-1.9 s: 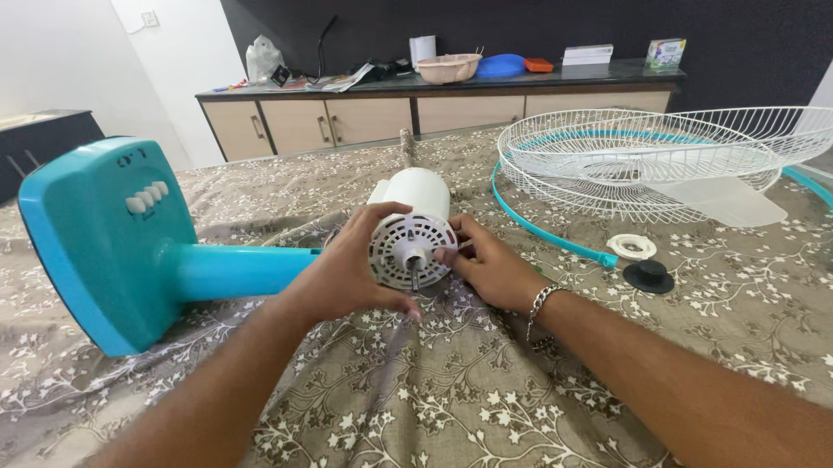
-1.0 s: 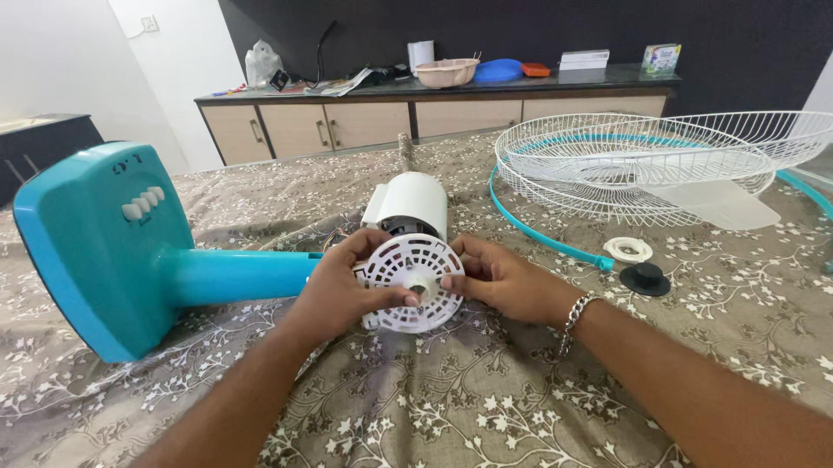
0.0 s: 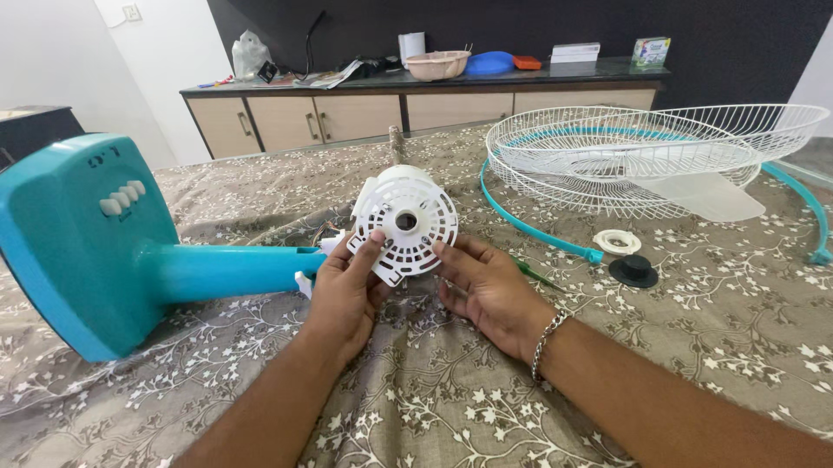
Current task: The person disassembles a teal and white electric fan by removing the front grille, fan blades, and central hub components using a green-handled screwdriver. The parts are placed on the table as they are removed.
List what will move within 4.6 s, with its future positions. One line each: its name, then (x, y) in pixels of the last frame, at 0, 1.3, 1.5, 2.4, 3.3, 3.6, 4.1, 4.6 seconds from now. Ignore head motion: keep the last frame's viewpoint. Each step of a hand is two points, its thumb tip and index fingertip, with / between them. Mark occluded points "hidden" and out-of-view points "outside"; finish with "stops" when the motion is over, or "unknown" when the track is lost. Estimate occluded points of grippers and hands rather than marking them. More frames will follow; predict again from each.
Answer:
round white perforated motor cover: (406, 229) (468, 230) (471, 235) (437, 220) (404, 219) (396, 217) (398, 222) (386, 210)
left hand: (375, 238)/(382, 231) (435, 258)/(436, 233) (433, 263)/(431, 241) (410, 249)/(399, 238) (382, 254)/(363, 245) (379, 252)/(353, 240) (379, 251)/(355, 238) (380, 251)/(344, 217)
right hand: (440, 251)/(436, 248) (474, 240)/(455, 242) (480, 234)/(455, 240) (412, 297)/(413, 297) (442, 342)/(449, 340) (437, 353)/(454, 333) (446, 357)/(444, 357) (500, 236)/(512, 245)

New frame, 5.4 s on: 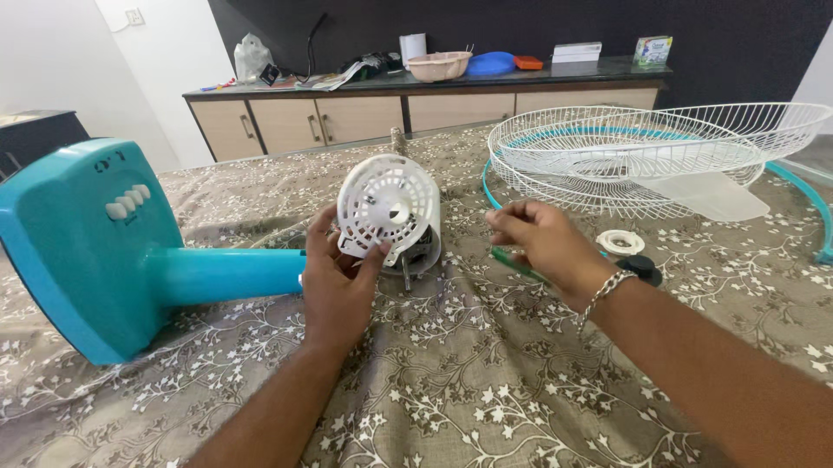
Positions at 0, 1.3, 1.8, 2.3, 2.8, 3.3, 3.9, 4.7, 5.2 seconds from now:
round white perforated motor cover: (387, 208) (451, 246) (455, 250) (457, 256) (453, 251) (451, 245) (428, 240) stops
left hand: (383, 247)/(341, 208) (400, 270)/(423, 239) (407, 272)/(433, 253) (411, 276)/(435, 263) (403, 272)/(432, 258) (396, 274)/(431, 256) (386, 264)/(392, 240) stops
right hand: (492, 215)/(494, 227) (460, 269)/(450, 285) (473, 268)/(455, 287) (471, 278)/(472, 294) (465, 266)/(468, 288) (466, 258)/(454, 270) (490, 237)/(492, 264) (551, 257)/(551, 246) (533, 248)/(527, 243)

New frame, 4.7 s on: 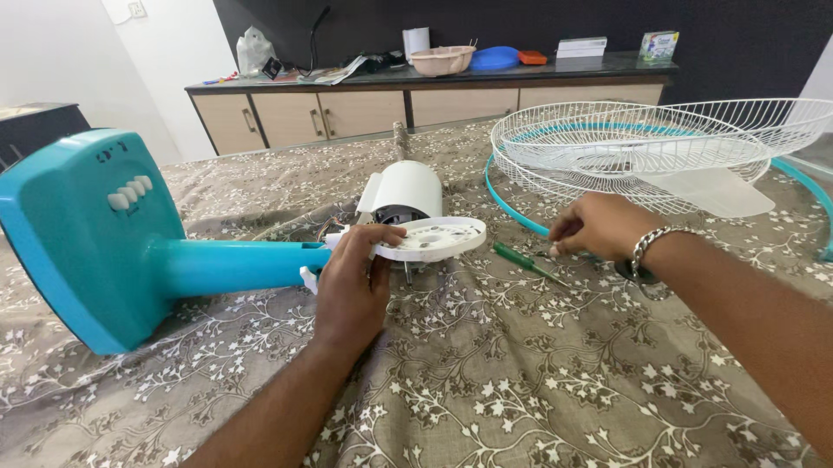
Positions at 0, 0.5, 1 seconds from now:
round white perforated motor cover: (432, 239) (432, 238) (417, 207)
left hand: (387, 260)/(391, 240) (389, 258)/(391, 237) (394, 244)/(367, 211)
right hand: (555, 254)/(554, 242) (537, 244)/(530, 239) (480, 245)/(469, 214)

